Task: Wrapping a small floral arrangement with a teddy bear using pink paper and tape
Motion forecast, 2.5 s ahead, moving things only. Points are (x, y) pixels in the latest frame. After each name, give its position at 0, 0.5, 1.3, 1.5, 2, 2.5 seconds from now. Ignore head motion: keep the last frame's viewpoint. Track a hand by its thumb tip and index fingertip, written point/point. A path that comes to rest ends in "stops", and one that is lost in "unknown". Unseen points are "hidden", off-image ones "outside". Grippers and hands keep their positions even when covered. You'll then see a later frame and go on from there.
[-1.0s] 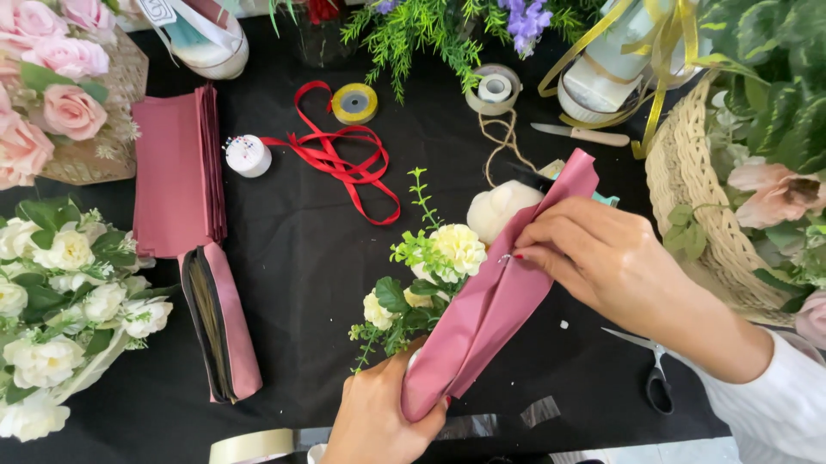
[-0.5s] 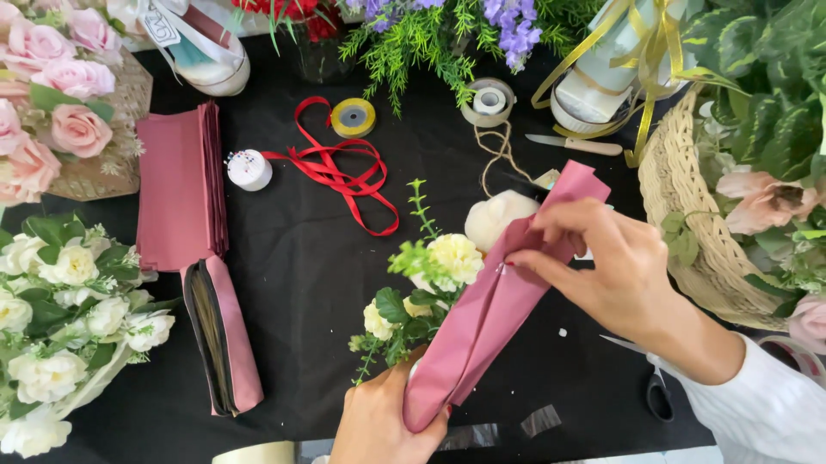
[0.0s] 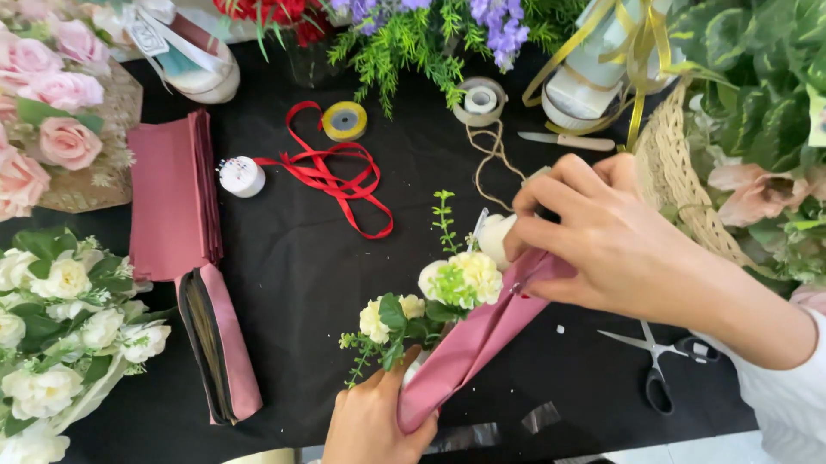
teddy bear bouquet in pink paper: (465, 307) (466, 313) (443, 289) (421, 262) (454, 241) (434, 267)
small piece of clear tape: (516, 287) (497, 276) (476, 264) hidden hidden hidden
left hand: (431, 416)/(415, 345) (427, 415)/(418, 343) (421, 399)/(409, 341) (411, 369)/(382, 314) (429, 361)/(383, 324) (415, 406)/(376, 331)
right hand: (523, 283)/(521, 260) (519, 282)/(536, 288) (501, 270)/(511, 248) (497, 298)/(512, 262) (418, 364)/(431, 316) (455, 366)/(446, 322)

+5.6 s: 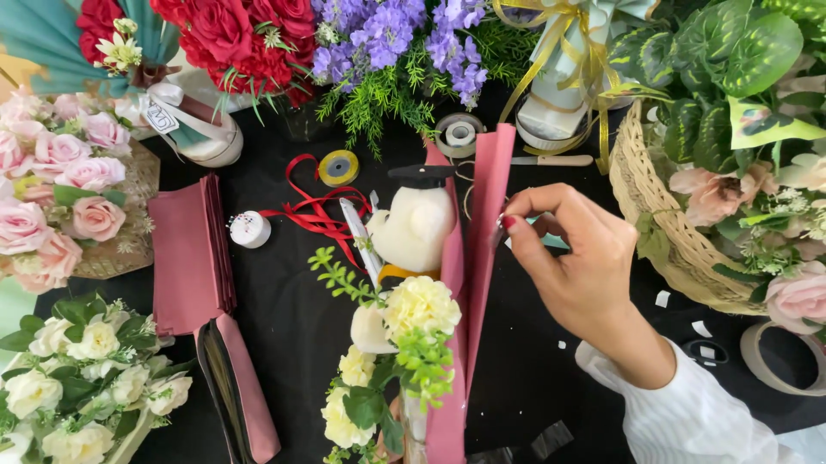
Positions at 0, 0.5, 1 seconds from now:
small piece of clear tape: (501, 223) (539, 201) (551, 269)
right hand: (519, 217)/(515, 218) (549, 196)/(548, 196) (568, 265)/(554, 263)

